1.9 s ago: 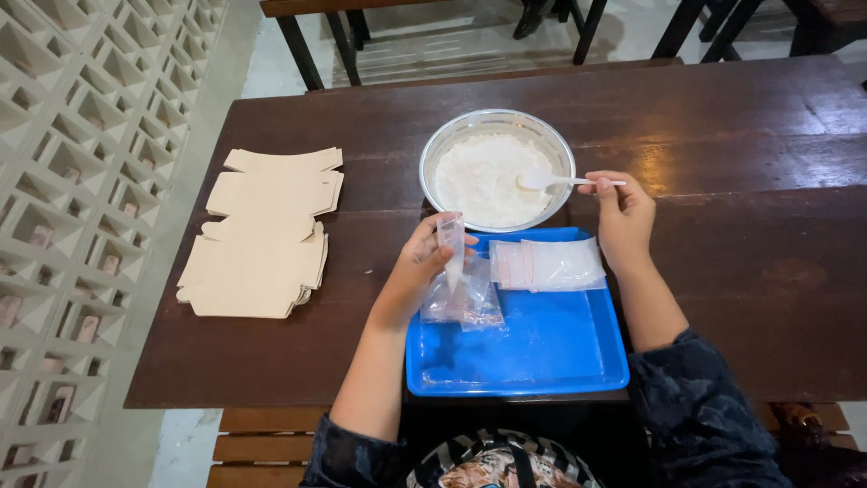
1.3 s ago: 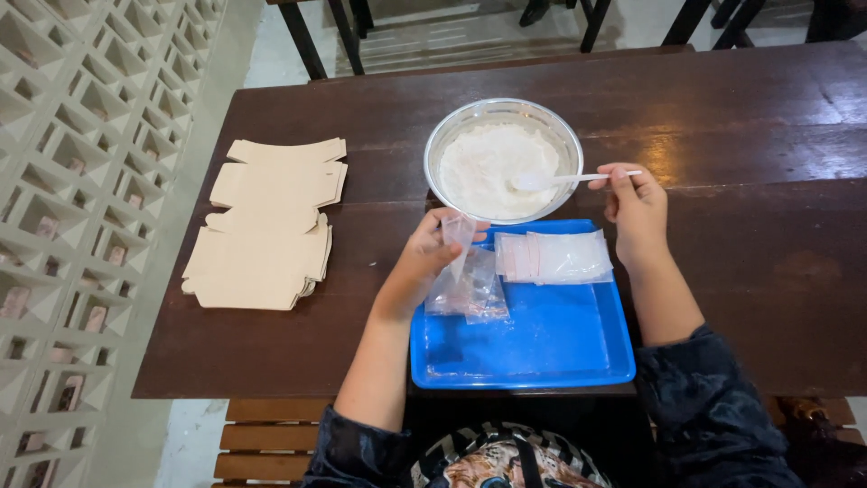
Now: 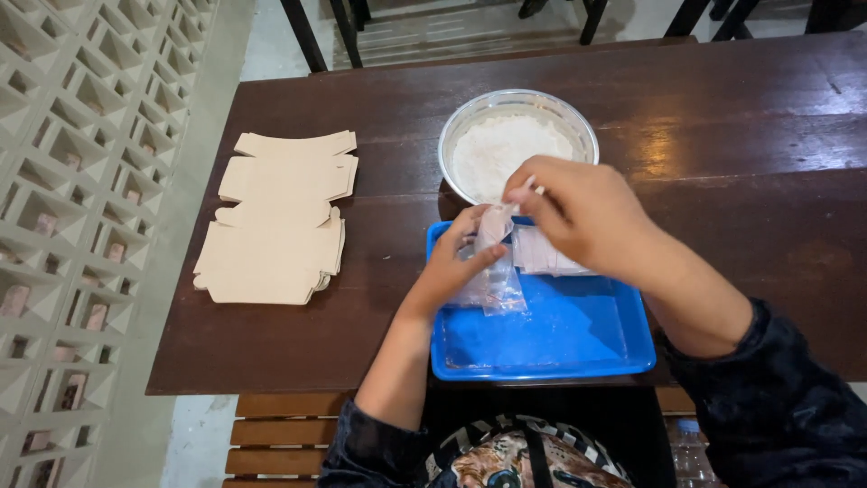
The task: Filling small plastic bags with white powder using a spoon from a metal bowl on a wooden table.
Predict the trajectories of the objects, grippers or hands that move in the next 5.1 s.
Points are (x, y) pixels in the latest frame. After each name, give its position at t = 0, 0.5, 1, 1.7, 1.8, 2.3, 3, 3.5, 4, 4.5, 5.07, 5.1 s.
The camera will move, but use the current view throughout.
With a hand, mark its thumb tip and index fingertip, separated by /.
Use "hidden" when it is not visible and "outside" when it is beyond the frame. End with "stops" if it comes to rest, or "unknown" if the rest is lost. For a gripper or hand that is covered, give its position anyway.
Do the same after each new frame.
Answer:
white plastic spoon: (513, 201) (609, 146) (585, 160) (580, 166) (583, 174) (583, 171) (570, 178) (489, 202) (590, 138) (598, 154) (581, 181) (581, 182)
small clear zip bag: (490, 237) (483, 239) (484, 238) (478, 234) (483, 235) (487, 234) (489, 242) (487, 241) (482, 239) (470, 226) stops
left hand: (511, 249)/(497, 206) (483, 233)/(495, 206) (478, 230)/(495, 200) (482, 227)/(493, 200) (486, 230)/(495, 201) (497, 236)/(497, 204) (508, 251)/(498, 209) (511, 250)/(493, 211) (473, 221)/(487, 197) (459, 215)/(471, 193) (441, 216)/(473, 191) (440, 216)/(473, 191)
right hand: (514, 185)/(507, 188) (672, 128)/(654, 134) (619, 162)/(601, 163) (614, 165)/(596, 165) (602, 170)/(588, 169) (636, 160)/(614, 160) (617, 132)/(599, 154) (480, 196)/(492, 204) (654, 89)/(627, 111) (639, 150)/(619, 153) (602, 167)/(587, 175) (602, 167)/(586, 176)

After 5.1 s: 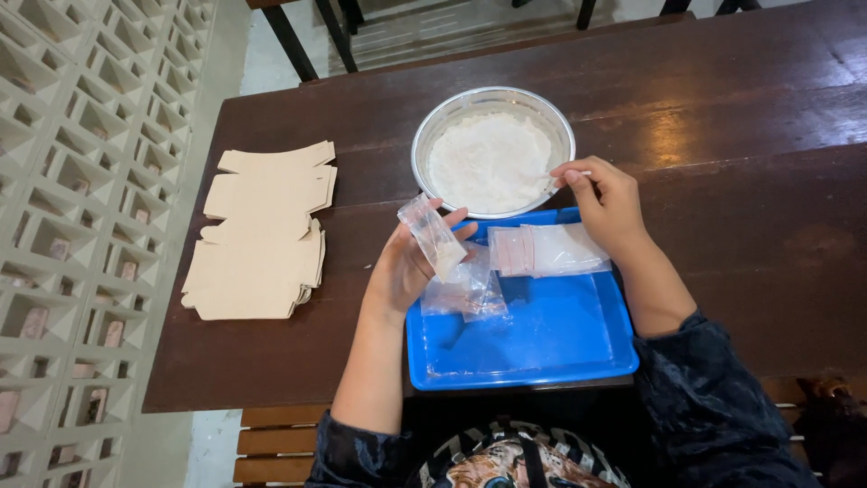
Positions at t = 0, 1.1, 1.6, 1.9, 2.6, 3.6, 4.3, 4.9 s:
white plastic spoon: (550, 182) (554, 168) (535, 187) (487, 206) (565, 131) (546, 150) (558, 162) (545, 189)
small clear zip bag: (432, 237) (446, 241) (452, 251) (455, 253) (442, 246) (445, 242) (452, 244) (454, 253)
left hand: (401, 229)/(440, 198) (459, 244)/(451, 208) (473, 257)/(463, 219) (475, 261)/(465, 219) (423, 230)/(459, 210) (454, 248)/(454, 210) (470, 254)/(465, 216) (475, 263)/(465, 219)
right hand: (570, 166)/(555, 175) (599, 153)/(577, 156) (584, 140)/(566, 164) (508, 174)/(501, 192) (633, 102)/(610, 116) (578, 162)/(561, 154) (607, 152)/(584, 152) (599, 144)/(581, 162)

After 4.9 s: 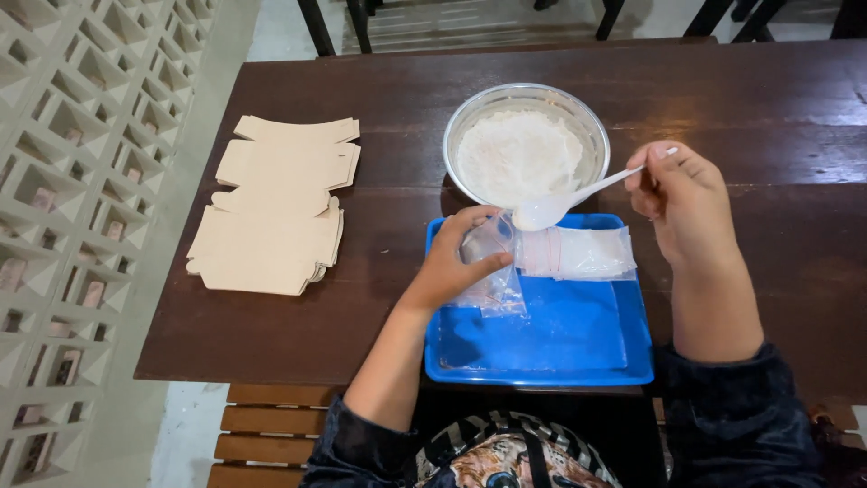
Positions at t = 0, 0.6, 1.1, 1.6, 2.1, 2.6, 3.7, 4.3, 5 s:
white plastic spoon: (591, 188) (514, 215) (615, 144) (588, 168) stops
small clear zip bag: (488, 244) (488, 246) (465, 233) (464, 237) (477, 252) (487, 252) (520, 250) (516, 252) (538, 232)
left hand: (509, 256)/(501, 210) (513, 258)/(505, 220) (444, 217)/(486, 197) (433, 209)/(488, 196) (450, 223)/(499, 204) (468, 227)/(504, 200) (501, 244)/(499, 240) (512, 244)/(506, 243) (531, 212)/(527, 214)
right hand: (650, 149)/(631, 166) (505, 209)/(508, 218) (694, 109)/(667, 130) (637, 151)/(626, 151) (545, 259)/(539, 218) (503, 287)/(512, 287) (544, 239)/(545, 243) (531, 241)/(532, 238) (550, 220)/(548, 217)

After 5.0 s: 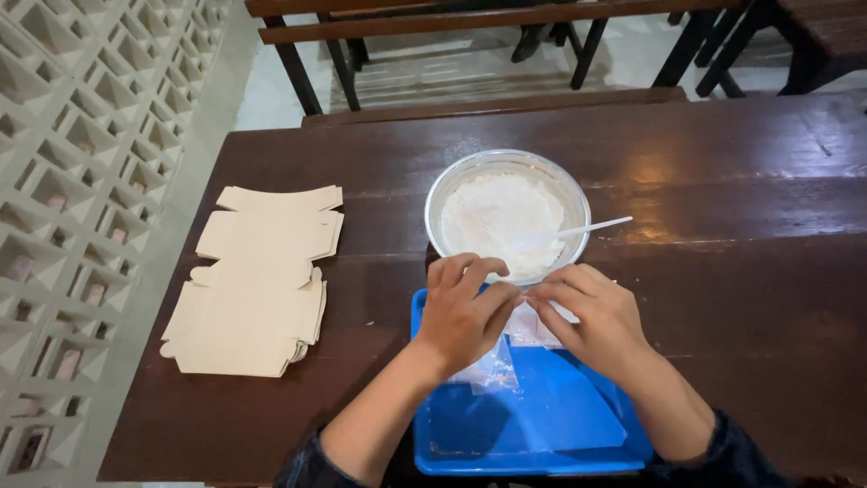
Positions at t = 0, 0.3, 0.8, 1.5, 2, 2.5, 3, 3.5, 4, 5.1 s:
small clear zip bag: (524, 314) (528, 313) (527, 313) (532, 309) (520, 314) (516, 316) (514, 324) (519, 332) (526, 348) (624, 424)
left hand: (515, 295)/(511, 297) (516, 299)/(507, 301) (507, 292)/(497, 294) (509, 292)/(501, 292) (502, 290)/(500, 294) (502, 295)/(495, 294) (509, 306)/(503, 303) (509, 318)/(505, 312) (521, 342)/(513, 337) (535, 376)/(551, 362)
right hand: (535, 301)/(533, 298) (537, 298)/(534, 299) (543, 286)/(542, 284) (551, 280)/(551, 285) (534, 287)/(534, 289) (531, 290)/(529, 292) (518, 303)/(520, 299) (517, 322)/(525, 310) (530, 336)/(537, 339) (642, 393)/(647, 359)

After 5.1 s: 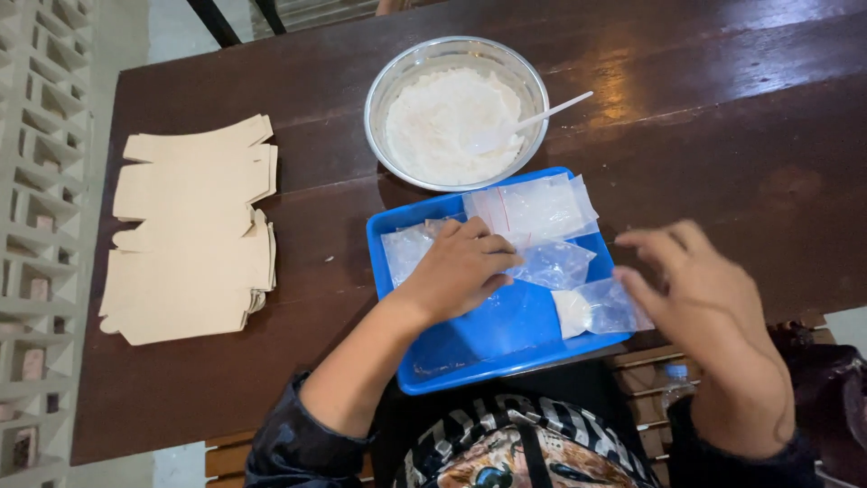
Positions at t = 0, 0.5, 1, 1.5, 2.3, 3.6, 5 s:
small clear zip bag: (553, 264) (512, 206) (501, 206) (482, 206) (468, 209) (451, 203) (439, 199)
left hand: (507, 279)/(522, 262) (511, 231)/(528, 185) (508, 254)/(513, 169) (496, 225)/(500, 168) (490, 221)/(471, 168) (476, 198)/(458, 166) (466, 203)/(450, 163)
right hand: (616, 274)/(619, 240) (539, 194)/(541, 202) (515, 202)/(521, 206) (537, 198)/(521, 166) (487, 199)/(483, 196) (618, 269)/(650, 265) (562, 95)/(543, 93)

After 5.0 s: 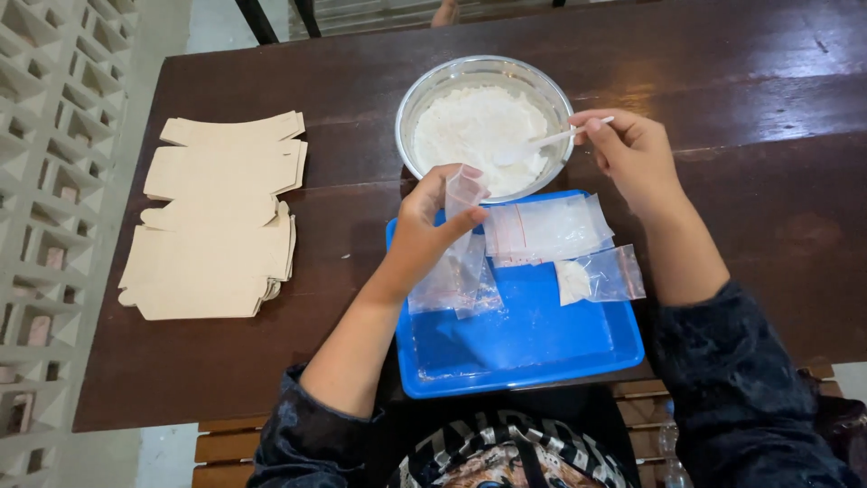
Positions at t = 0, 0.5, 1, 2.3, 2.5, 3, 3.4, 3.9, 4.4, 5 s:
white plastic spoon: (549, 140) (556, 136) (573, 131) (483, 185) (485, 183) (590, 103) (561, 99) (553, 124) (561, 122) (598, 128)
small clear zip bag: (463, 207) (471, 218) (475, 227) (480, 227) (484, 223) (467, 219) (463, 214) (466, 216) (471, 226) (479, 229)
left hand: (491, 213)/(477, 173) (499, 226)/(483, 170) (502, 229)/(486, 184) (501, 232)/(488, 185) (504, 240)/(488, 182) (484, 214)/(473, 174) (485, 215)/(460, 166) (486, 217)/(465, 174) (499, 230)/(477, 182) (503, 233)/(485, 185)
right hand: (591, 120)/(572, 116) (574, 115)/(565, 128) (625, 101)/(598, 114) (482, 153)/(485, 166) (488, 150)/(488, 164) (672, 41)/(640, 68) (596, 96)/(578, 94) (595, 102)/(573, 110) (618, 96)/(589, 102) (663, 86)/(646, 104)

